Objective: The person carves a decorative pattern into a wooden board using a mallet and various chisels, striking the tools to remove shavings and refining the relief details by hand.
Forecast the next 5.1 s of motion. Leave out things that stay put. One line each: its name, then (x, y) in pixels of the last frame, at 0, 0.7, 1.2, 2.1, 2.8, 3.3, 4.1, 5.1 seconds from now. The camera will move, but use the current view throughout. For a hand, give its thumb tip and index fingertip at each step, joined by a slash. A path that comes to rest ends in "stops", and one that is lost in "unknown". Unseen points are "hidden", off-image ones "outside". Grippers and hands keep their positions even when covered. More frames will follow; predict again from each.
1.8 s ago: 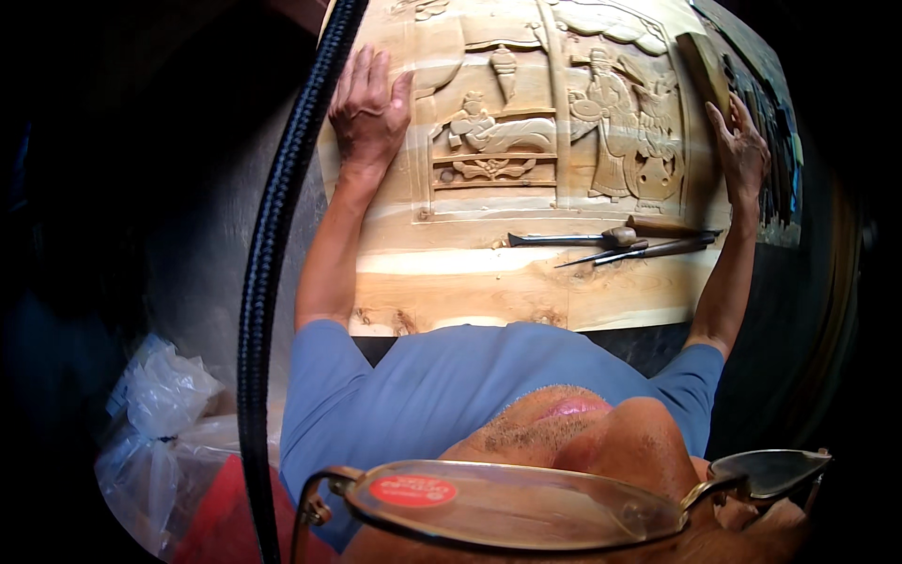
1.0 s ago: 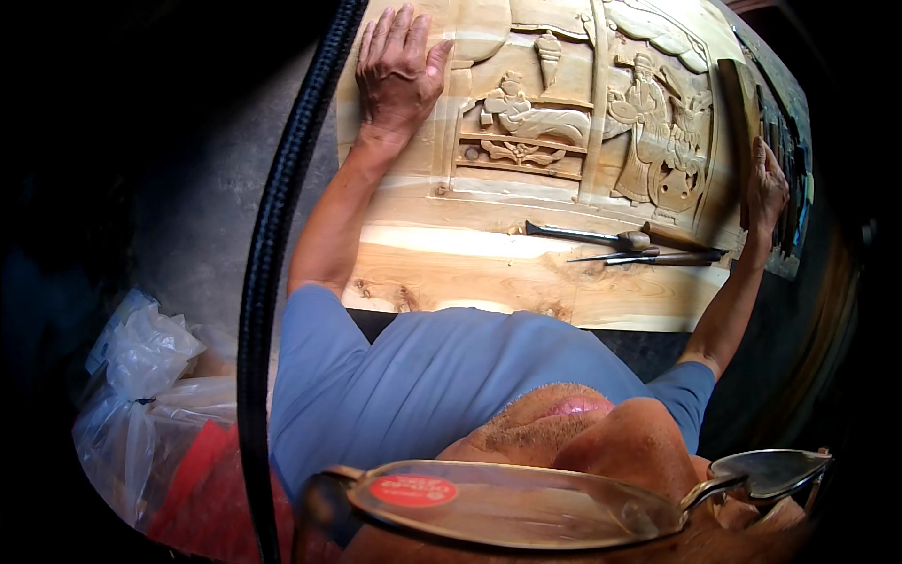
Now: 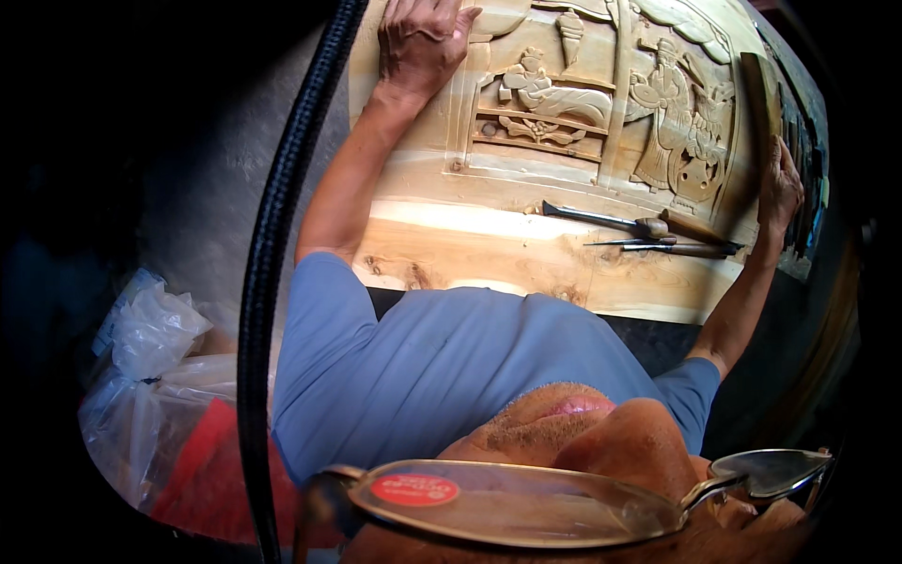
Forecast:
narrow chisel with long dark brown handle: (676, 250) (676, 250) (676, 250) (676, 250) (676, 250) (676, 250) (682, 256) (695, 256)
left hand: (466, 27)/(455, 19) (473, 11)/outside (472, 10)/outside (465, 9)/outside (462, 8)/outside (458, 8)/outside (464, 9)/outside (448, 1)/outside
right hand: (778, 143)/(779, 136) (792, 151)/(789, 143) (816, 198)/(817, 195) (800, 203)/(800, 201) (763, 175)/(768, 176) (794, 193)/(794, 193) (694, 266)/(694, 246) (789, 263)/(792, 262)

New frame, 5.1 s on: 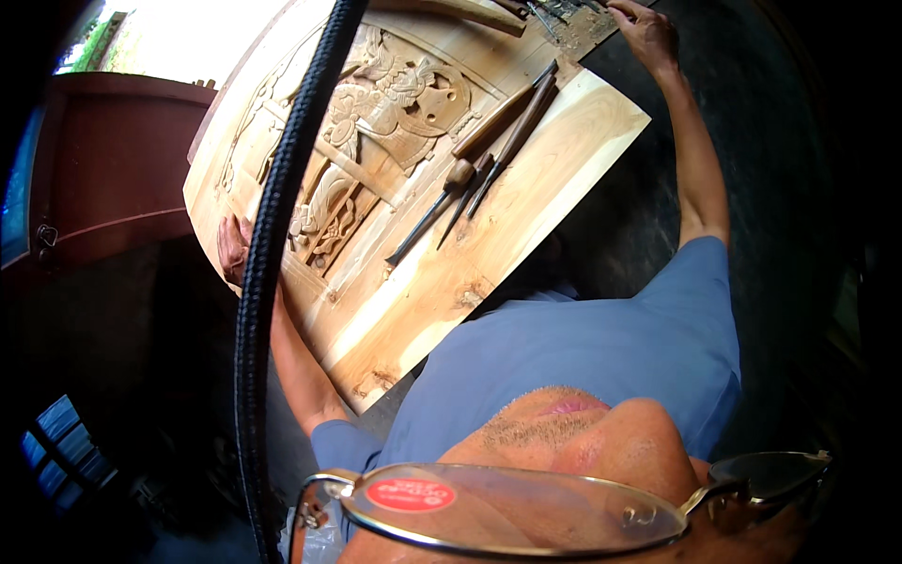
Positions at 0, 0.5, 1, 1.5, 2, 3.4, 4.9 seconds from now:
slim carving chisel with light brown wooden handle: hidden hidden hidden hidden outside outside (198, 146)
left hand: (240, 227)/(230, 219) (243, 228)/(231, 219) (239, 232)/(227, 223) (240, 229)/(229, 220) (238, 227)/(228, 220) (249, 226)/(238, 222) (246, 216)/(216, 192)
right hand: (603, 9)/(605, 4) outside outside outside outside outside (151, 131)/(186, 141)

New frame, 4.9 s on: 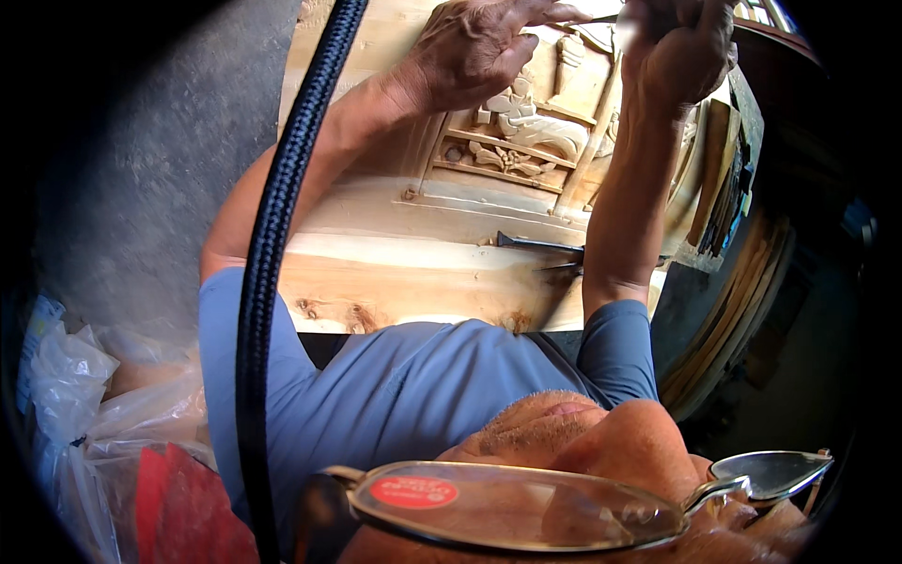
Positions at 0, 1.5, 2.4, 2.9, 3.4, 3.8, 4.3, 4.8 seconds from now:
slim carving chisel with light brown wooden handle: (676, 20) (654, 30) (481, 135) (486, 133) (492, 131) (495, 129) (494, 124) (480, 105)
left hand: (526, 39)/(577, 1) (527, 47)/(574, 1) outside/(527, 28) (540, 63)/(525, 58) (512, 97)/(541, 71) (513, 92)/(540, 61) (517, 91)/(540, 56) (527, 68)/(535, 39)
right hand: outside/(698, 19) outside/(653, 6) (428, 128)/(487, 116) (433, 125)/(485, 109) (447, 120)/(474, 101) (453, 106)/(476, 94) (454, 108)/(467, 92) (446, 93)/(464, 68)

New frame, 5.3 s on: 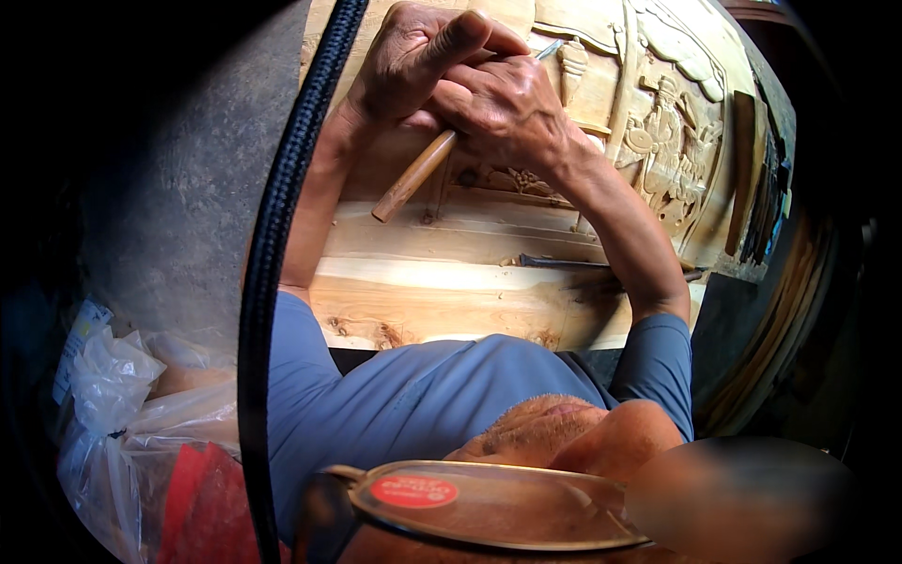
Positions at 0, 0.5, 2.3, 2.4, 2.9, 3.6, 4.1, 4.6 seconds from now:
slim carving chisel with light brown wooden handle: (459, 130) (471, 126) (684, 43) (678, 40) (699, 25) (688, 21) (670, 10) (690, 17)
left hand: (481, 19)/(510, 44) (487, 19)/(515, 38) (515, 39)/(549, 4) (516, 42)/(547, 4) (518, 40)/outside (507, 46)/outside stops
right hand: (438, 113)/(446, 100) (448, 112)/(456, 98) (737, 14)/(679, 42) (720, 3)/(676, 41) outside/(694, 18) outside/(688, 14) outside/(668, 8) unknown

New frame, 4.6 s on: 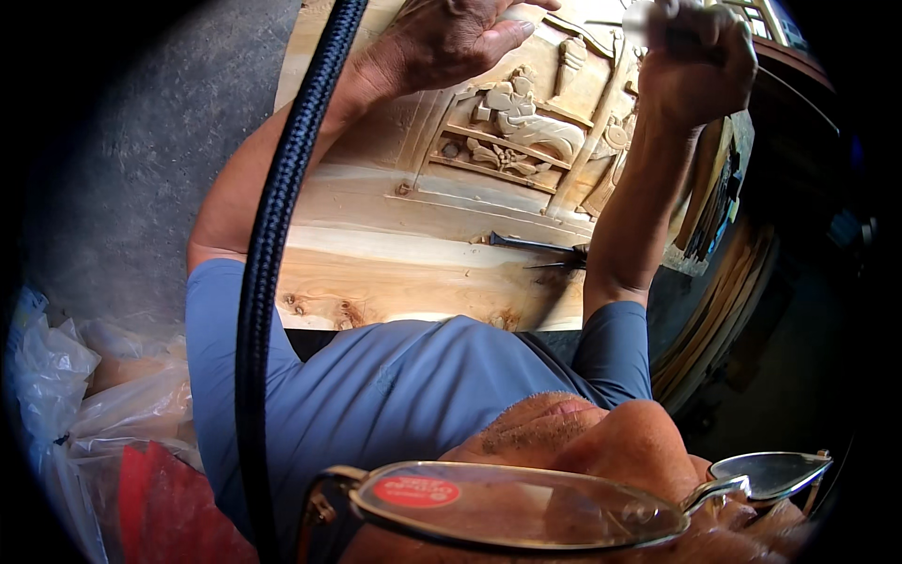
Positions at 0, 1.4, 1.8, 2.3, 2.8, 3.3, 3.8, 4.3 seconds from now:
slim carving chisel with light brown wooden handle: (702, 41) (642, 25) (707, 63) (692, 74) (694, 83) (653, 57) (660, 53) (657, 41)
left hand: (522, 22)/outside (519, 22)/outside (533, 22)/outside (532, 38)/outside (524, 46)/(587, 21) (527, 44)/(582, 7) (525, 44)/(586, 6) (524, 45)/(592, 4)
right hand: (759, 34)/(714, 45) outside/(627, 8) (774, 58)/(720, 71) (770, 72)/(686, 81) (765, 66)/(675, 79) (724, 42)/(654, 79) (714, 32)/(658, 71) (699, 15)/(673, 63)

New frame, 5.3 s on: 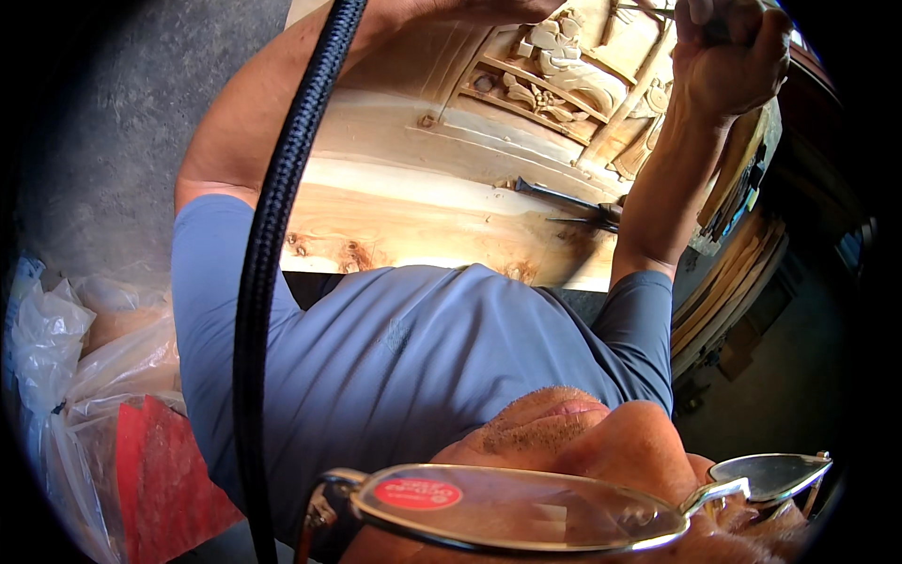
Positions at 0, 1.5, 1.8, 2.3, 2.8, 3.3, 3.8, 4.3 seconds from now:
slim carving chisel with light brown wooden handle: (730, 28) (743, 39) (737, 33) (778, 66) (747, 165) (691, 181) (702, 172) (691, 182)
left hand: outside outside outside outside outside (580, 20)/(606, 10) (580, 27)/(593, 10) (575, 25)/(582, 2)

